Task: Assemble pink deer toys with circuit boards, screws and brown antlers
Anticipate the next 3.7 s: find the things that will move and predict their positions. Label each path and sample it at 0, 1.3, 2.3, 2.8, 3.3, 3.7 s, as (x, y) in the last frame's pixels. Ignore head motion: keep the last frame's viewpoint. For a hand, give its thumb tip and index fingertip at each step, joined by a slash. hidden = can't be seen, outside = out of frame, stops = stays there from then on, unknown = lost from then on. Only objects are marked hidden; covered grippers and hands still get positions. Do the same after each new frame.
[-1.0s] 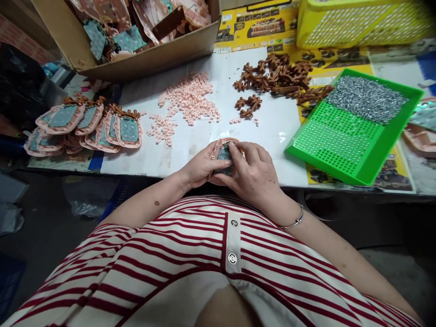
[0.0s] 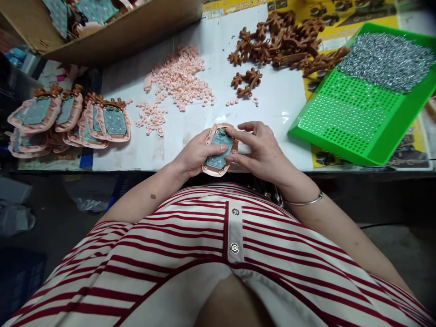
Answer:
pink toy shell with circuit board: (219, 150) (220, 149) (221, 149) (277, 151) stops
left hand: (234, 149)/(232, 132) (237, 152)/(234, 132) (234, 150)/(231, 133) (297, 159)/(300, 140) (302, 153)/(296, 139) (300, 150)/(294, 139)
right hand: (227, 157)/(224, 130) (226, 158)/(222, 130) (234, 155)/(237, 122) unknown

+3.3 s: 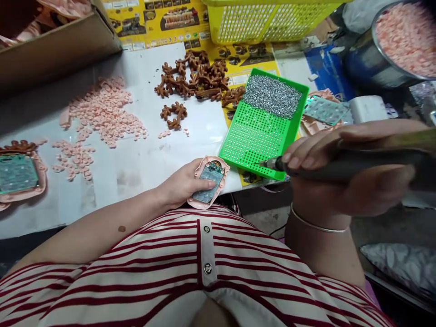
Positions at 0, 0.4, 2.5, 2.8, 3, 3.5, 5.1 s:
pink toy shell with circuit board: (208, 182) (209, 180) (211, 188) (211, 189) (211, 188) (209, 187) (190, 164)
electric screwdriver: (354, 166) (349, 169) (314, 167) (311, 164) (312, 163) (353, 166) (308, 187)
left hand: (222, 187)/(223, 168) (222, 183)/(223, 167) (223, 194)/(225, 176) (221, 193)/(225, 175) (221, 193)/(223, 176) (222, 191)/(223, 178) (200, 163)/(194, 149)
right hand: (404, 174)/(338, 140) (346, 161)/(326, 127) (262, 183)/(243, 155) (240, 181)/(236, 153) (236, 177)/(231, 157) unknown

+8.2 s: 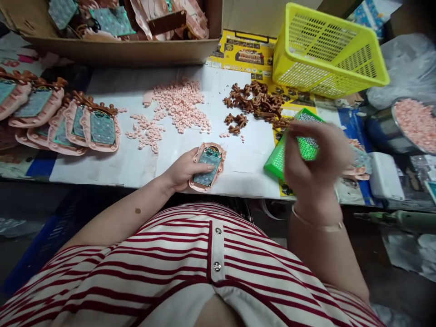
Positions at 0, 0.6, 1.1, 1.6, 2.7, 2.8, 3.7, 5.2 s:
pink toy shell with circuit board: (207, 167) (212, 173) (210, 168) (209, 172) (210, 171) (210, 171) (210, 179) (198, 163)
brown antler piece: (238, 125) (238, 121) (226, 142) (221, 149) (227, 148) (226, 148) (225, 156) (205, 136)
left hand: (219, 168)/(219, 153) (217, 168)/(220, 157) (223, 168)/(221, 153) (223, 170)/(220, 157) (222, 171)/(224, 156) (222, 171)/(222, 156) (221, 181)/(225, 171) (204, 158)/(207, 150)
right hand: (282, 126)/(278, 118) (248, 122)/(261, 121) (231, 142)/(235, 142) (224, 151)/(231, 146) (229, 152)/(237, 149) (229, 151)/(236, 151) (222, 150)/(225, 149) (218, 125)/(221, 130)

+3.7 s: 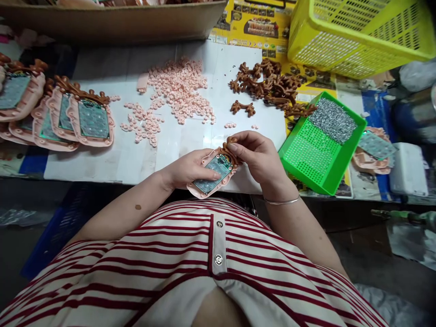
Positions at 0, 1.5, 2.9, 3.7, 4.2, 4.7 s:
pink toy shell with circuit board: (213, 174) (197, 156) (14, 98) hidden hidden (63, 101)
brown antler piece: (230, 151) (207, 128) (28, 73) hidden hidden (93, 92)
left hand: (226, 179)/(230, 167) (207, 154)/(209, 143) (28, 98)/(2, 84) outside outside unknown
right hand: (227, 145)/(230, 143) (222, 114)/(225, 120) (214, 135)/(211, 141) (214, 132)/(208, 141) (214, 132)/(208, 139) (215, 131)/(211, 138)

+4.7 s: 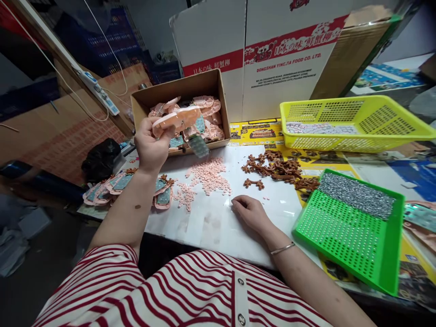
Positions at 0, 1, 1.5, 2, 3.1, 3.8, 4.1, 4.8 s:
pink toy shell: (177, 121) (218, 194) (225, 208) (214, 192) (222, 208) (230, 209) (223, 211) (230, 217)
teal circuit board with wired speaker: (198, 145) (232, 214) (247, 218) (243, 213) (255, 243) (238, 243) (235, 237) (251, 239)
left hand: (175, 125)/(165, 125) (206, 189)/(224, 186) (225, 217)/(236, 202) (211, 207)/(227, 184) (218, 219)/(238, 197) (224, 216)/(242, 216) (222, 212)/(237, 216) (238, 228)/(246, 214)
right hand: (233, 202)/(232, 206) (238, 188)/(235, 193) (255, 185)/(248, 185) (228, 209)/(221, 206) (240, 208)/(230, 196) (243, 214)/(236, 201) (244, 212)/(233, 202) (245, 210)/(234, 202)

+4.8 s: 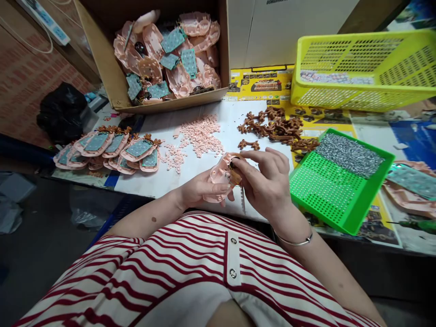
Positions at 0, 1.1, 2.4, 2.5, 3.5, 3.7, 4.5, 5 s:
pink toy shell: (222, 178) (208, 178) (216, 196) stops
teal circuit board with wired speaker: (243, 199) (239, 173) (239, 170) (235, 170) (240, 176) (240, 179) (233, 176) (232, 184)
left hand: (231, 189)/(238, 175) (218, 162)/(217, 161) (233, 184)/(230, 185) (240, 192)/(229, 180) (228, 188)/(226, 187) (227, 188)/(225, 187) (225, 189)/(226, 186) (221, 188)/(225, 181)
right hand: (239, 170)/(228, 162) (242, 186)/(238, 174) (245, 168)/(243, 155) (242, 167)/(240, 155) (246, 176)/(243, 165) (242, 194)/(243, 173) (233, 180)/(235, 182) (241, 187)/(235, 188)

